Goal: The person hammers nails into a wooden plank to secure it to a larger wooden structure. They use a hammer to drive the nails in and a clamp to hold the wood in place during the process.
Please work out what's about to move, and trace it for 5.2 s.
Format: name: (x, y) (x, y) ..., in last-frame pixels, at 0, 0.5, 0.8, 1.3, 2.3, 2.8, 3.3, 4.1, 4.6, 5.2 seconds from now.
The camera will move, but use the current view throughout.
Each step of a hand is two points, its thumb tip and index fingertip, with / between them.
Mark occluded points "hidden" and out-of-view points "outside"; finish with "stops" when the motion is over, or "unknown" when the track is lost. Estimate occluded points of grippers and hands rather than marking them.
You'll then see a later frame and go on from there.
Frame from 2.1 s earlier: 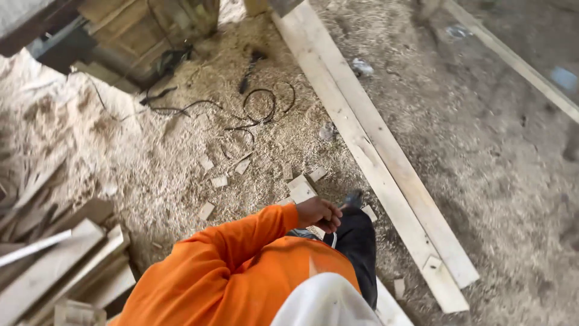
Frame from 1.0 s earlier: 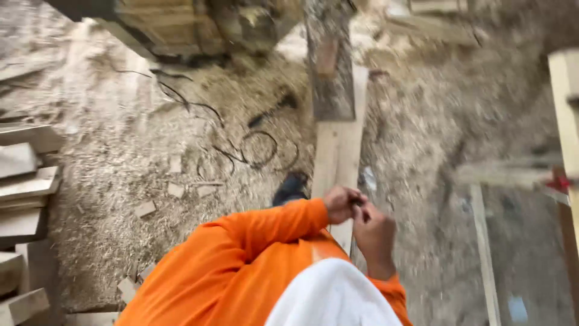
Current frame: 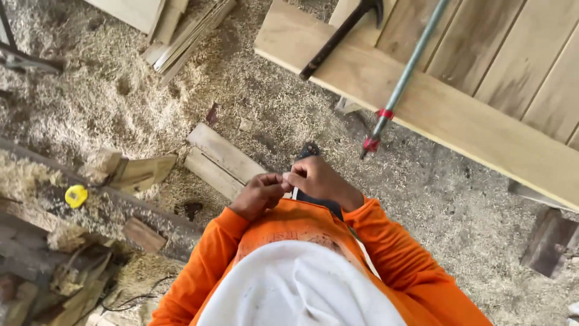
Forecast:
black claw hammer: (344, 32) (344, 32) (360, 28) (403, 50) (469, 8) (466, 35) (382, 65) (370, 85) (370, 85) (386, 11)
handful of small nails: (284, 183) (281, 82) outside (347, 42) (323, 43) (312, 43) (314, 38) (332, 33) (326, 35) hidden
left hand: (286, 184)/(287, 188) (286, 72)/(289, 71) outside (357, 40)/(356, 43) (351, 37)/(353, 34) (310, 40)/(318, 35) (318, 28)/(323, 30) (344, 30)/(342, 29) (335, 39)/(333, 41) (343, 32)/(344, 31)
right hand: (288, 175)/(298, 183) (330, 40)/(340, 53) (343, 31)/(345, 39) (388, 53)/(382, 67) (443, 18)/(415, 45) (427, 38)/(406, 55) (377, 66)/(368, 85) (367, 90)/(361, 103) (367, 91)/(360, 106) (385, 11)/(373, 41)

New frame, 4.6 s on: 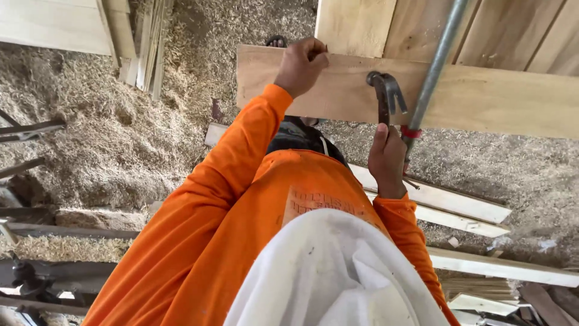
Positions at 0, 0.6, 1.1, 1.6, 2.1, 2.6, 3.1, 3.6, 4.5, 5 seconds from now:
black claw hammer: (385, 110) (391, 80) (425, 55) (494, 114) (395, 106) (338, 92) outside outside outside outside
handful of small nails: (314, 55) hidden hidden hidden hidden hidden outside hidden hidden hidden
left hand: (327, 58)/(326, 59) (336, 56)/(337, 55) (310, 36)/(313, 36) (283, 17)/(283, 20) (285, 13)/(282, 18) outside outside outside outside outside
right hand: (383, 126)/(378, 135) (391, 98)/(381, 116) (402, 99)/(389, 108) (397, 102)/(384, 115) (366, 110)/(366, 115) (332, 99)/(318, 118) outside outside outside outside

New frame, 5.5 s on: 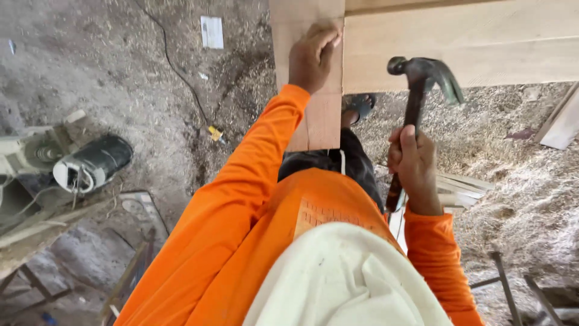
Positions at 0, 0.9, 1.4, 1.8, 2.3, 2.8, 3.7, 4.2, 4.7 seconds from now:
black claw hammer: (413, 113) (360, 85) (368, 75) (358, 81) (367, 120) (358, 154) (352, 116) (353, 97) (363, 110)
handful of small nails: hidden hidden (265, 69) (266, 74) (290, 73) hidden hidden (264, 73) (263, 91)
left hand: (333, 41)/(337, 35) (279, 46)/(286, 44) (262, 51)/(269, 43) (266, 53)/(276, 47) (299, 55)/(305, 55) (337, 73)/(335, 70) (288, 57)/(294, 64) (258, 65)/(276, 72) (257, 71)/(272, 74)
right hand: (413, 127)/(394, 142) (369, 106)/(353, 117) (357, 101)/(344, 110) (342, 96)/(333, 113) (358, 131)/(346, 149) (353, 172)/(339, 183) (348, 141)/(336, 150) (333, 127)/(332, 136) (342, 131)/(333, 144)

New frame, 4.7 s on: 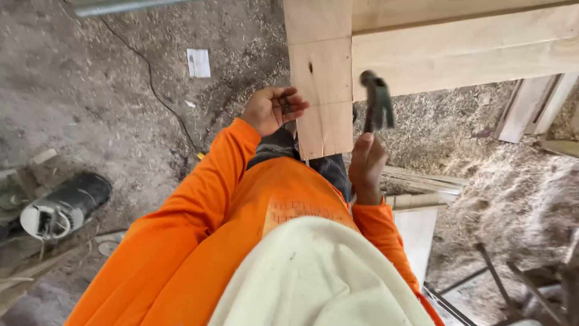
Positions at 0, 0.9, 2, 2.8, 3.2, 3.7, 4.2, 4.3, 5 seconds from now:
black claw hammer: (372, 116) (412, 44) (412, 44) (518, 35) outside outside outside outside outside
handful of small nails: (284, 106) (424, 125) hidden hidden hidden hidden hidden hidden hidden
left hand: (277, 88)/(293, 90) (408, 103)/(427, 106) (537, 27)/(521, 38) (569, 47)/(559, 60) outside outside outside outside outside
right hand: (366, 133)/(355, 147) (438, 135)/(445, 122) outside outside outside outside outside outside outside

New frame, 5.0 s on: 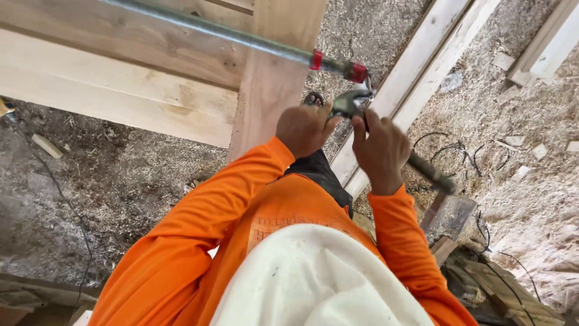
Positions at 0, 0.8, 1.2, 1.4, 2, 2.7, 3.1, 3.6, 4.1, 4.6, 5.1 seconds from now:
black claw hammer: (380, 134) (342, 116) (347, 145) (337, 154) (258, 134) stops
long metal pipe clamp with red jaws: (226, 34) (226, 34) (226, 34) (226, 34) (118, 2) (105, 3) (119, 4) outside outside outside outside
left hand: (339, 118)/(330, 101) (336, 131)/(332, 133) (220, 102)/(221, 101) (167, 98)/(173, 102) outside outside stops
right hand: (356, 114)/(365, 115) (337, 118)/(345, 125) (334, 144)/(348, 149) (317, 156)/(332, 165) (372, 103)/(363, 95) (373, 72)/(363, 72) (351, 63)/(348, 77) (383, 45)/(370, 60) (377, 79)/(372, 74) (365, 96)/(354, 94) (418, 29)/(396, 43)

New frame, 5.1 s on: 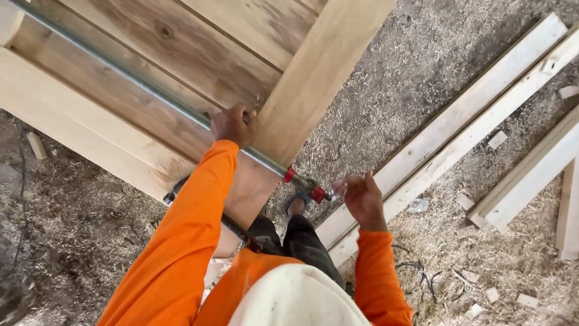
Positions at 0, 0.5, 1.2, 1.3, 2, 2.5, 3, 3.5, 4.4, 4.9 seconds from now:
long metal pipe clamp with red jaws: (158, 95) (161, 99) (163, 57) (151, 15) outside outside outside outside outside outside
left hand: (254, 112)/(245, 114) (256, 110)/(246, 112) (233, 76)/(232, 94) (236, 60)/(234, 72) outside outside outside outside outside outside
right hand: (370, 176)/(351, 181) (336, 177)/(322, 178) (357, 139)/(353, 133) (369, 116)/(364, 109) outside outside outside outside outside outside

